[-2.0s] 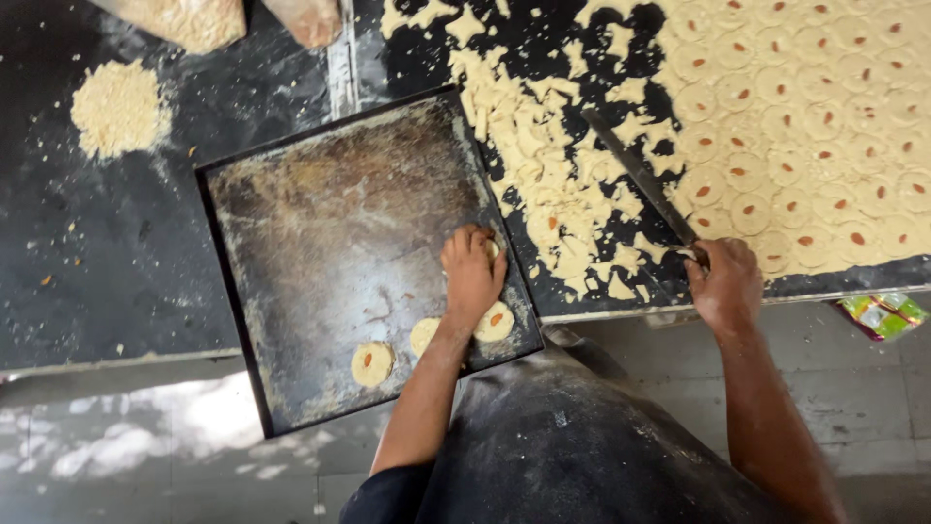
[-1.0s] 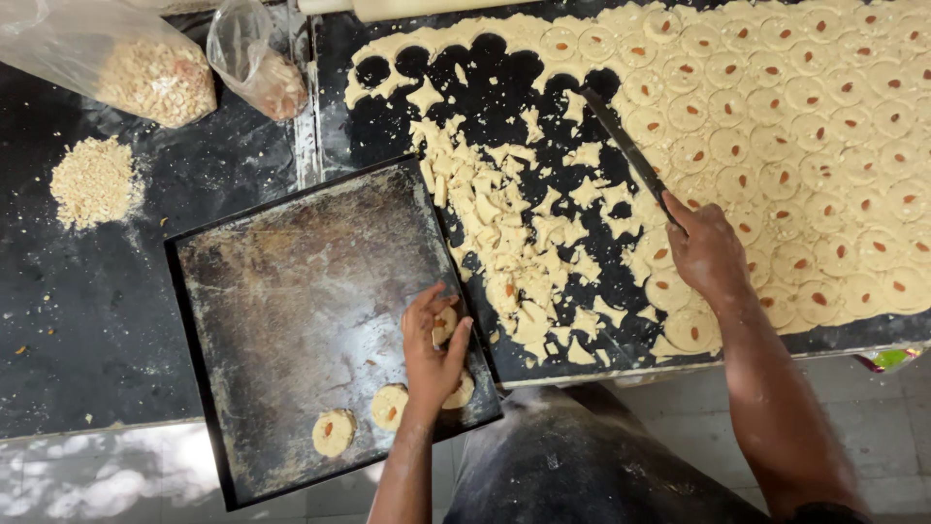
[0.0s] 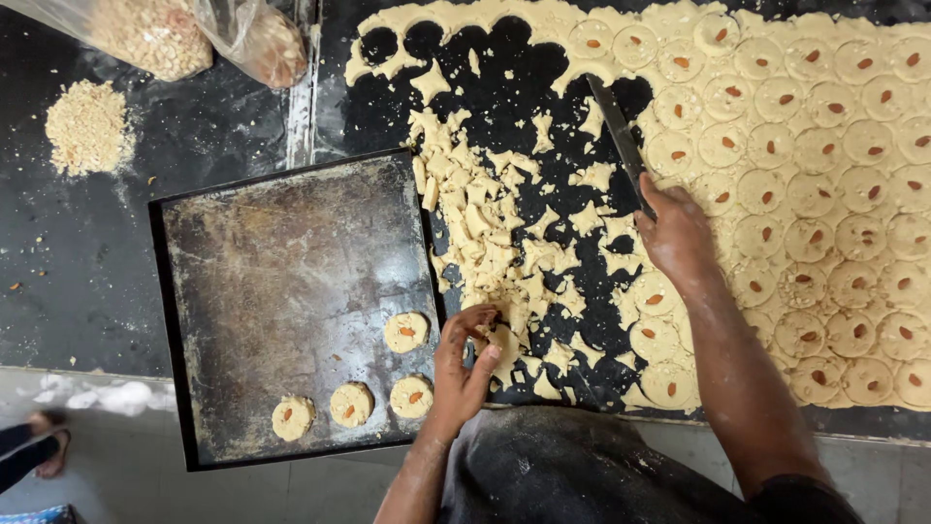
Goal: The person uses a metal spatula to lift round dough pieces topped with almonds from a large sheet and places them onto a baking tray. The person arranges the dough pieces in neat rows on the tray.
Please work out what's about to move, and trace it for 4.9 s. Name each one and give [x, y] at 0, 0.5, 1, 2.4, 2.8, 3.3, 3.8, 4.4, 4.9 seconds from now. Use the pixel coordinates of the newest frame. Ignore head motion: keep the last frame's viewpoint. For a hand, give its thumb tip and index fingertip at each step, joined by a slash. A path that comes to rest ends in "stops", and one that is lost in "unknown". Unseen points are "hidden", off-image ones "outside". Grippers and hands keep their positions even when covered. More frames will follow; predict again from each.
long metal spatula: [624, 146] [625, 141] [624, 196] [597, 316] [594, 284] [630, 212] [632, 140] [651, 143] [519, 255]
almond-topped dough round: [591, 42] [603, 49] [588, 112] [443, 209] [411, 259] [416, 258] [414, 277] stops
almond-topped dough round: [634, 45] [634, 45] [634, 45] [634, 45] [634, 45] [634, 45] [634, 45] [645, 55] [429, 195]
left hand: [495, 341]/[491, 316] [496, 334]/[498, 314] [501, 290]/[506, 274] [414, 189]/[432, 194] [404, 239]/[402, 249] [415, 282]/[399, 251] [426, 324]/[420, 300] [450, 324]/[444, 300] [380, 255]/[339, 211]
right hand: [636, 219]/[647, 176] [628, 194]/[636, 156] [642, 259]/[643, 217] [645, 377]/[634, 339] [634, 368]/[636, 333] [648, 291]/[653, 257] [628, 203]/[637, 181] [642, 209]/[653, 175] [562, 313]/[552, 279]

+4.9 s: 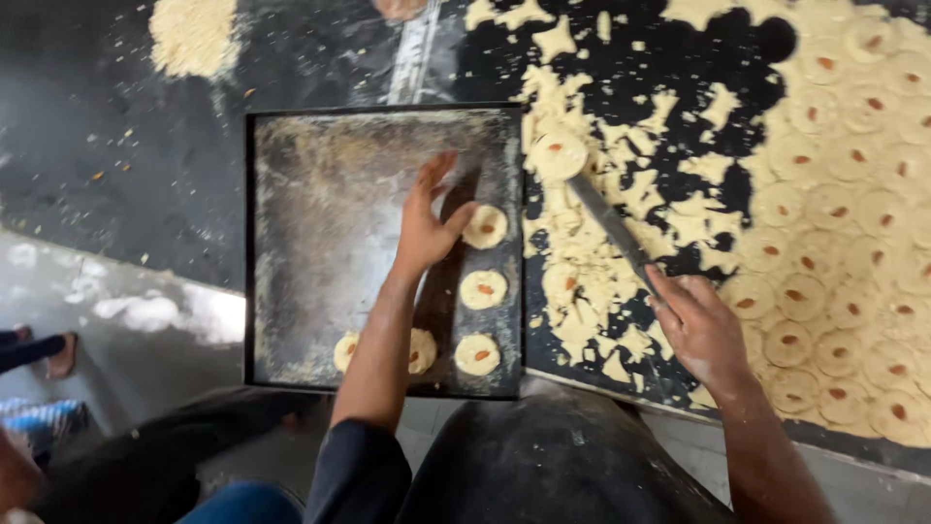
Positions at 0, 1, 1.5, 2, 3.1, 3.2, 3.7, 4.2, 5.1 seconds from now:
long metal spatula: [618, 236] [702, 383] [764, 495] outside [868, 449] [882, 448] [867, 448] [843, 383] [678, 363]
almond-topped dough round: [559, 154] [504, 173] [533, 234] stops
almond-topped dough round: [749, 406] [749, 406] [749, 406] [749, 406] [769, 417] [778, 417] [751, 415] [675, 373] [373, 416]
left hand: [475, 207]/[444, 153] [501, 201]/[521, 148] [655, 389]/[678, 356] [695, 447]/[710, 420] [753, 432]/[760, 394] [783, 444]/[812, 408] [756, 422]/[778, 412] [682, 392]/[677, 362] [354, 445]/[354, 407]
right hand: [650, 304]/[651, 268] [703, 485]/[732, 441] outside outside outside/[877, 518] outside/[891, 521] outside/[877, 509] [825, 482]/[845, 465] [717, 450]/[720, 429]

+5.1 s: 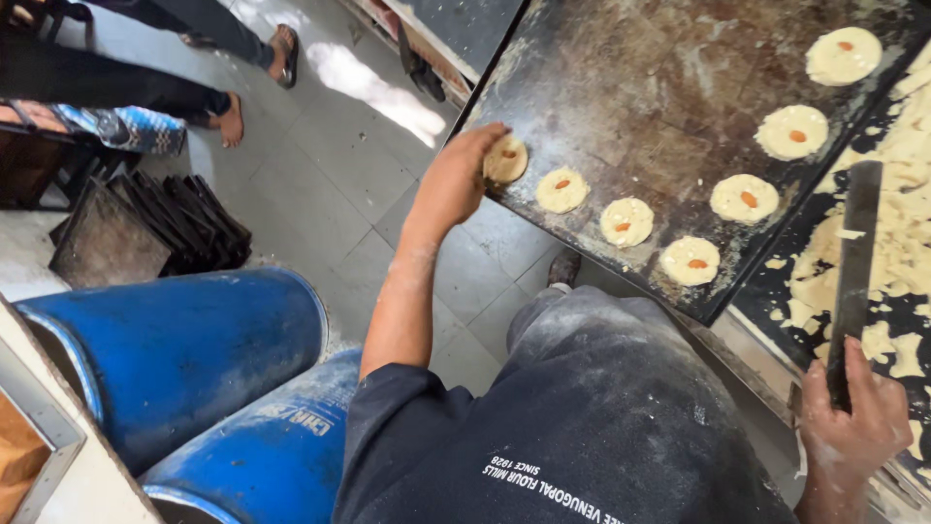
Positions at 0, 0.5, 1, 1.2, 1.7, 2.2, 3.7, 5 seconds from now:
long metal spatula: [854, 277] [918, 339] [910, 466] [903, 515] [927, 508] [877, 476] [927, 455] [913, 460]
almond-topped dough round: [503, 157] [492, 162] [543, 216] stops
almond-topped dough round: outside outside outside outside outside [903, 386] [874, 372] [682, 209]
left hand: [471, 173]/[498, 130] [490, 179]/[494, 137] [698, 226]/[720, 176] [794, 353]/[829, 320] [878, 445]/[926, 421] [900, 366]/[898, 350] [879, 401]/[918, 373] [663, 233]/[711, 187]
right hand: [827, 376]/[854, 356] [866, 397]/[891, 373] [841, 521]/[883, 512] outside outside outside outside [845, 520]/[885, 523]

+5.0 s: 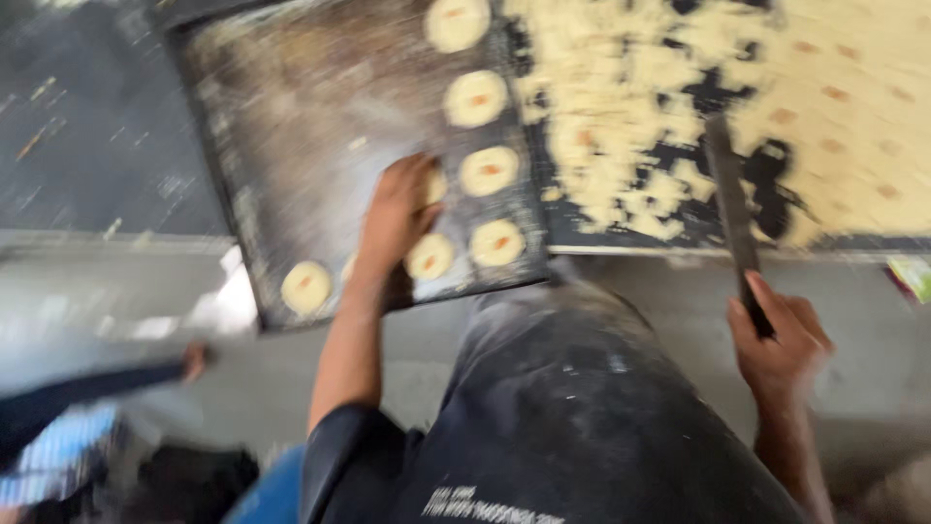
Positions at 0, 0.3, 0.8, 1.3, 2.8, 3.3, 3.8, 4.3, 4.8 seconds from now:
long metal spatula: [736, 221] [802, 271] [773, 235] [795, 233] [732, 204] [682, 205] [704, 217] [851, 237] [801, 246]
almond-topped dough round: [779, 110] [779, 110] [779, 110] [823, 129] [557, 160] [386, 215] [393, 223] [385, 215] [380, 222]
left hand: [439, 211]/[429, 158] [441, 210]/[435, 165] [543, 218]/[533, 169] [686, 214]/[674, 178] [554, 152]/[555, 138] [383, 198]/[384, 189] [412, 246]/[387, 201] [415, 223]/[389, 177] [481, 214]/[470, 176]
right hand: [736, 304]/[758, 284] [789, 347]/[814, 323] [761, 297]/[775, 273] [785, 303]/[807, 278] [764, 282]/[774, 253] [717, 277]/[729, 255] [722, 289]/[739, 268] [831, 315]/[860, 295] [801, 321]/[819, 299]

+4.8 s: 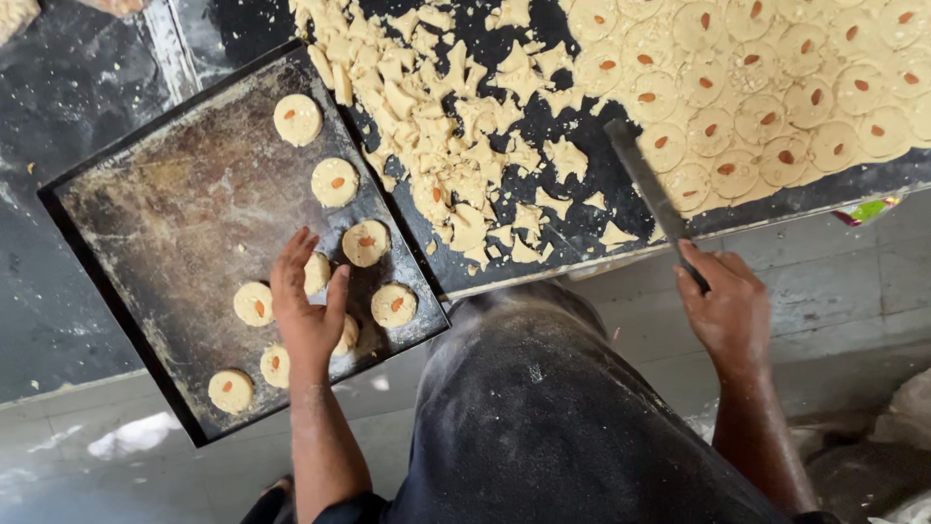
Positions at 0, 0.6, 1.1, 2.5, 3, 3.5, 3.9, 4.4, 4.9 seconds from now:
long metal spatula: [655, 201] [629, 159] [636, 162] [635, 204] [622, 200] [577, 206] [586, 205] [591, 192] [570, 186]
almond-topped dough round: [601, 67] [601, 67] [614, 62] [573, 128] [467, 185] [481, 217] [482, 226] [461, 232] [410, 218]
left hand: [343, 269]/[314, 240] [401, 252]/[380, 225] [440, 254]/[421, 221] [526, 152]/[517, 123] [493, 177]/[478, 154] [502, 226]/[483, 189] [507, 229]/[493, 194] [494, 220]/[491, 187] [423, 195]/[420, 176]
right hand: [678, 269]/[686, 245] [627, 218]/[642, 188] [633, 226]/[648, 196] [664, 260]/[672, 230] [670, 244]/[669, 222] [647, 253]/[647, 232] [652, 254]/[650, 235] [642, 249]/[645, 223] [619, 239]/[623, 221]

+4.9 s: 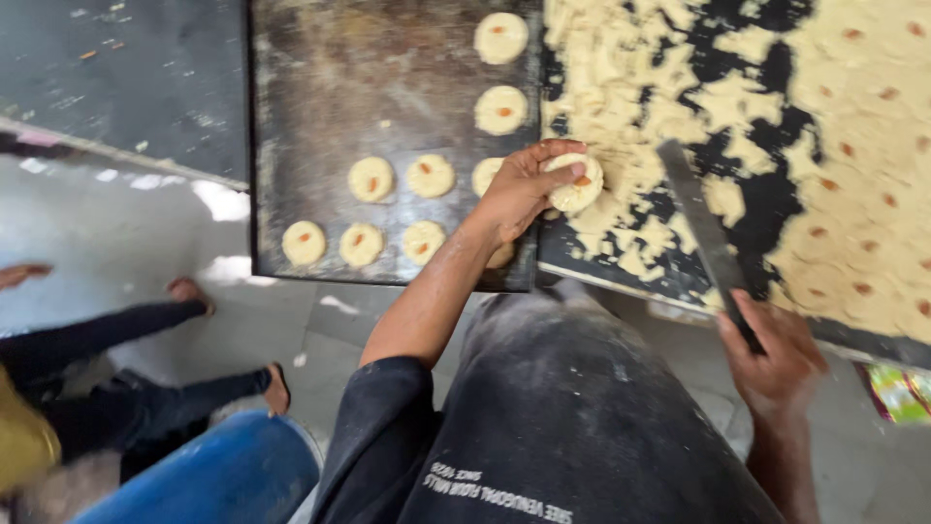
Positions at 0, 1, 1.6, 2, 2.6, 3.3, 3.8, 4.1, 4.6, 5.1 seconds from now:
long metal spatula: [708, 242] [635, 227] [784, 247] [805, 213] [805, 224] [723, 258] [683, 235] [678, 225] stops
almond-topped dough round: [573, 180] [342, 182] [321, 194] [305, 187] stops
almond-topped dough round: [848, 103] [848, 103] [848, 103] [848, 103] [916, 116] [753, 155] [620, 143] [644, 203] [639, 232] [506, 202]
small dough scrap: hidden hidden hidden hidden hidden [867, 136] [867, 136] [867, 136] [876, 141] [652, 158]
left hand: [576, 170]/[580, 152] [341, 201]/[307, 156] [370, 187]/[340, 146] [511, 233]/[503, 183] [609, 244]/[612, 202] [713, 150]/[698, 137] [625, 138]/[615, 119] [635, 208]/[629, 189] [621, 243]/[619, 219] [515, 209]/[506, 184]
right hand: [721, 314]/[739, 300] [628, 291]/[643, 271] [764, 308]/[789, 290] [780, 264]/[811, 243] [788, 282]/[822, 260] [744, 323]/[769, 297] [716, 303]/[741, 272] [806, 178]/[838, 152] [835, 165]/[860, 138] [658, 175]/[651, 147]

